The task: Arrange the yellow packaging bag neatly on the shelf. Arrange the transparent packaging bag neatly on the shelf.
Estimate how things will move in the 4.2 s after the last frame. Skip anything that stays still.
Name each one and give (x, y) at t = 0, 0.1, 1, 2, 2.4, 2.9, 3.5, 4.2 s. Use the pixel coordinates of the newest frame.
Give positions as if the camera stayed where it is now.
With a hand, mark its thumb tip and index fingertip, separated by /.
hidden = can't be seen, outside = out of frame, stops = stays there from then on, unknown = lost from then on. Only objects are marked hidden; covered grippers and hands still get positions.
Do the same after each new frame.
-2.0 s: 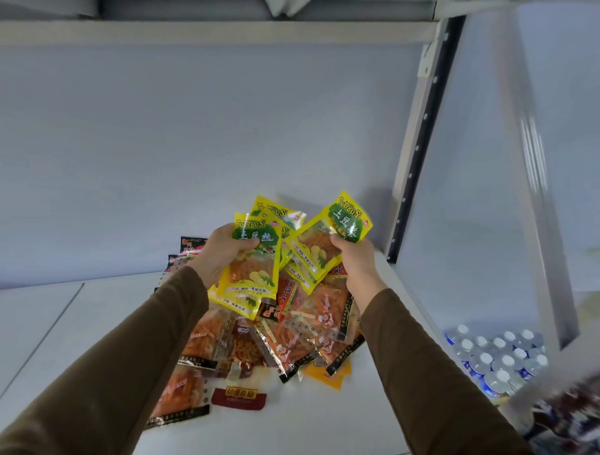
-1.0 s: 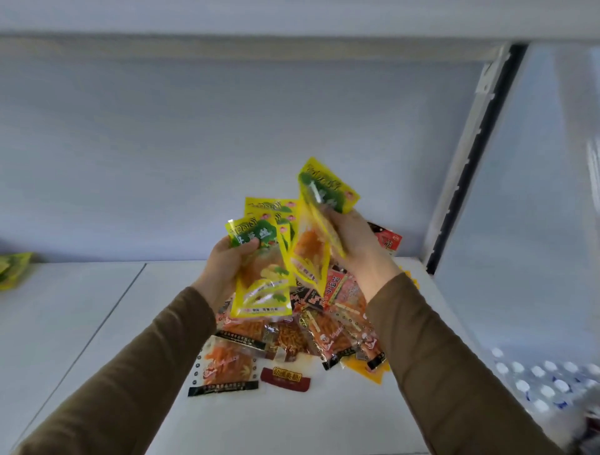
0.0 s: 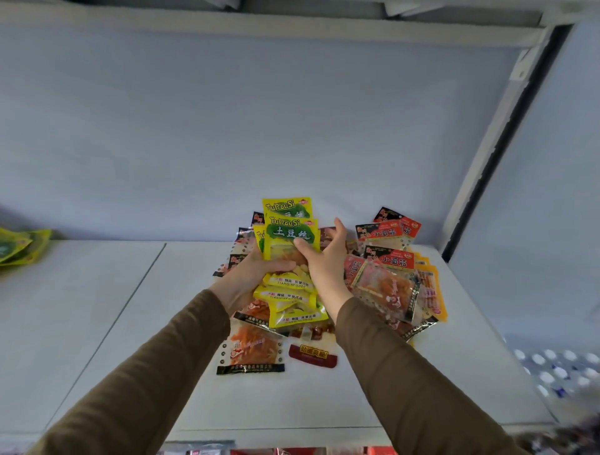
stack of yellow-green potato snack packets: (289, 265) (283, 260) (176, 238) (24, 280) (14, 278) stops
small bunch of yellow-green potato snack packets: (292, 255) (284, 250) (169, 231) (23, 264) (7, 264) hidden hidden hidden
stack of clear snack packets with red-black tops: (251, 336) (251, 336) (251, 336) (251, 336) (251, 336) (251, 336) (251, 336) (262, 312)
left hand: (299, 267)/(298, 246) (289, 262)/(291, 245) (177, 245)/(185, 237) (1, 262)/outside outside (14, 265)/(21, 233) (171, 288)/(178, 249) (247, 300)/(231, 269)
right hand: (297, 237)/(335, 219) (295, 228)/(330, 219) (185, 236)/(201, 228) (21, 269)/(67, 254) (3, 263)/(34, 253) (25, 273)/(50, 247) (169, 290)/(193, 256) (273, 308)/(288, 282)

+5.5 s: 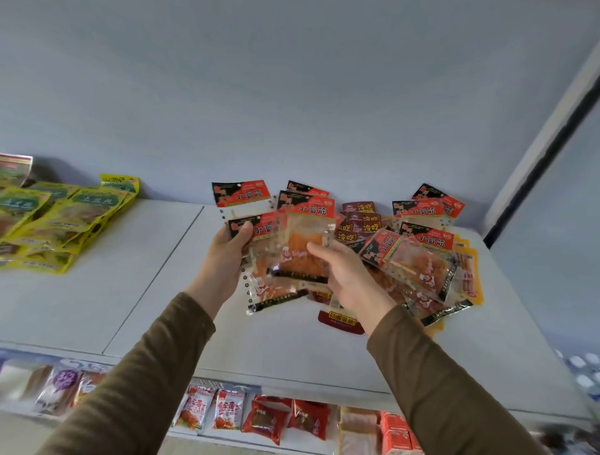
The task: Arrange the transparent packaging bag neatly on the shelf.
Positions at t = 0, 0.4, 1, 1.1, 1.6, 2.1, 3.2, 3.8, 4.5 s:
stack of clear snack packets with red-black tops: (278, 249) (282, 234) (230, 237) (235, 238) (245, 223) (235, 218) (224, 218) (253, 217) (248, 220)
small bunch of clear snack packets with red-black tops: (309, 197) (309, 197) (298, 226) (299, 227) (299, 220) (276, 211) (312, 172) (276, 212) (255, 224)
left hand: (250, 225)/(255, 224) (260, 217)/(261, 222) (242, 244)/(236, 236) (245, 245)/(241, 239) (261, 225)/(253, 220) (249, 222)/(241, 218) (231, 224)/(232, 221) (258, 196)/(259, 201) (247, 226)/(243, 217)
right hand: (305, 246)/(303, 241) (304, 242)/(310, 229) (315, 222)/(320, 210) (327, 217)/(340, 208) (300, 222)/(333, 199) (271, 217)/(289, 206) (314, 171)/(310, 175) (274, 201)/(277, 202) (252, 202)/(256, 209)

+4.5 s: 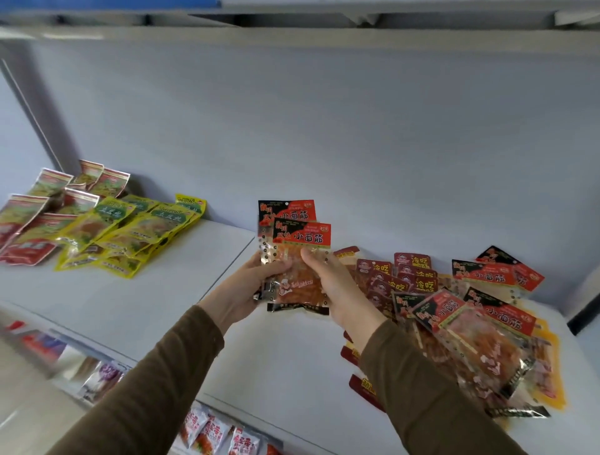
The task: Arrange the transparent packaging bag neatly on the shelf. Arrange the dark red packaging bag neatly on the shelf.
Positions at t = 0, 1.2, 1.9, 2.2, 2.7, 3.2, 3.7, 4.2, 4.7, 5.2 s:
stack of clear snack packets with red-black tops: (295, 258) (197, 254) (179, 251) stops
small bunch of clear snack packets with red-black tops: (300, 261) (189, 256) hidden hidden hidden hidden hidden hidden hidden hidden
stack of dark red snack packets: (373, 314) (373, 314) (373, 314) (373, 314) (373, 314) (381, 333) (378, 326) (366, 311) (312, 294) (312, 292)
single dark red snack packet: (349, 261) (349, 261) (349, 261) (349, 261) (349, 261) (349, 261) (349, 261) (349, 261) (353, 273) (349, 271)
left hand: (293, 265)/(290, 255) (187, 239)/(182, 213) (216, 233)/(218, 205) (293, 271)/(300, 243) (379, 312)/(371, 279) (372, 306)/(360, 278) (389, 304)/(383, 296) (375, 307)/(361, 275) (319, 294)/(304, 267) (319, 288)/(303, 262)
right hand: (302, 243)/(304, 248) (193, 232)/(205, 229) (237, 241)/(259, 224) (307, 270)/(322, 255) (394, 322)/(400, 293) (388, 339)/(413, 299) (385, 326)/(398, 292) (401, 306)/(405, 277) (372, 287)/(373, 265) (348, 266)/(360, 261)

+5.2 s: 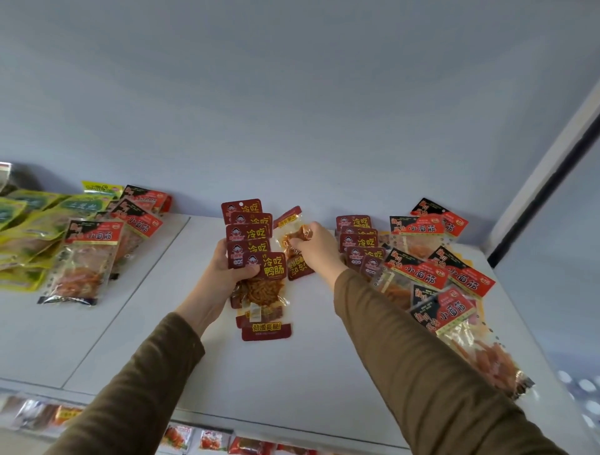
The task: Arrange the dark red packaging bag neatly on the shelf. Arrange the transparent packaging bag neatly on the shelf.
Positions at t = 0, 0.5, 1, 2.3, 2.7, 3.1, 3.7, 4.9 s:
stack of dark red snack packets: (256, 270) (261, 263) (267, 265) (161, 259) (161, 264) (157, 254) stops
single dark red snack packet: (294, 242) (301, 233) (287, 295) hidden hidden hidden hidden hidden
stack of clear snack packets with red-black tops: (445, 314) (445, 314) (445, 314) (445, 314) (445, 314) (445, 314) (419, 315) (421, 305)
left hand: (262, 265)/(243, 240) (265, 257)/(253, 236) (271, 252)/(258, 235) (162, 238)/(147, 208) (162, 233)/(153, 203) (213, 239)/(218, 220) (398, 299)/(396, 276) (425, 300)/(418, 278)
right hand: (291, 237)/(304, 230) (308, 239)/(305, 221) (288, 268)/(285, 244) (153, 242)/(189, 227) (174, 245)/(192, 228) (236, 238)/(242, 222) (433, 303)/(431, 277) (455, 305)/(521, 271)

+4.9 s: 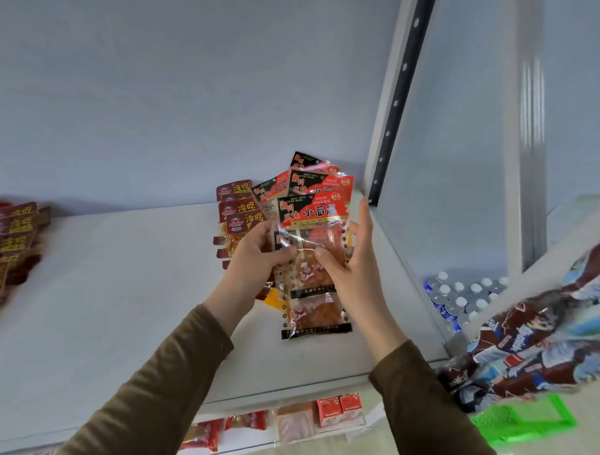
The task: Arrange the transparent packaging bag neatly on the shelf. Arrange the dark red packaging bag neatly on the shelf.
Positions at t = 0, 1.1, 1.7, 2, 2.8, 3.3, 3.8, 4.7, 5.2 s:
stack of clear snack packets with red-black tops: (312, 255) (216, 230) (203, 233) (201, 227) (145, 239) (65, 250) (44, 254) (49, 273) (49, 273)
pair of clear snack packets with red-black tops: (291, 178) (296, 199) (296, 167) (251, 183) (156, 234) (84, 250) (66, 258) hidden hidden
stack of dark red snack packets: (241, 225) (241, 225) (241, 225) (241, 225) (241, 225) (241, 225) (241, 225) (241, 225) (244, 238)
left hand: (294, 249)/(289, 229) (214, 236)/(203, 224) (197, 232)/(183, 224) (193, 224)/(184, 220) (132, 248)/(123, 228) (48, 266)/(39, 230) (37, 278)/(14, 225) (122, 254)/(114, 208) (229, 210)/(206, 196)
right hand: (317, 246)/(365, 200) (288, 208)/(338, 180) (301, 160)/(328, 121) (261, 178)/(262, 162) (128, 217)/(178, 205) (28, 245)/(73, 226) (33, 252)/(62, 228) (167, 242)/(179, 217) (236, 254)/(277, 216)

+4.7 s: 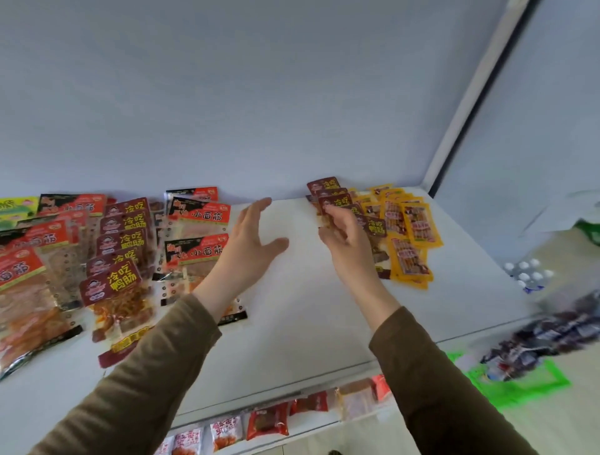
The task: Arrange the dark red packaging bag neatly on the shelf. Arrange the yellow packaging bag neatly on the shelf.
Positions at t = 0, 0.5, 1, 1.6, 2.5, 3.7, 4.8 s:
stack of dark red snack packets: (354, 223) (350, 226) (345, 220) (324, 211) (266, 239) stops
bunch of small orange-yellow snack packets: (401, 244) (401, 244) (401, 244) (401, 244) (401, 244) (391, 230) (363, 220)
left hand: (285, 239)/(269, 199) (344, 202)/(310, 191) (337, 204)/(299, 186) (322, 207)/(300, 192) (276, 207)/(250, 177) (387, 216)/(366, 201) (348, 221)/(348, 209)
right hand: (321, 228)/(325, 206) (354, 240)/(374, 208) (346, 237)/(356, 193) (330, 221)/(346, 186) (310, 223)/(310, 198) (381, 236)/(398, 203) (363, 223)/(402, 186)

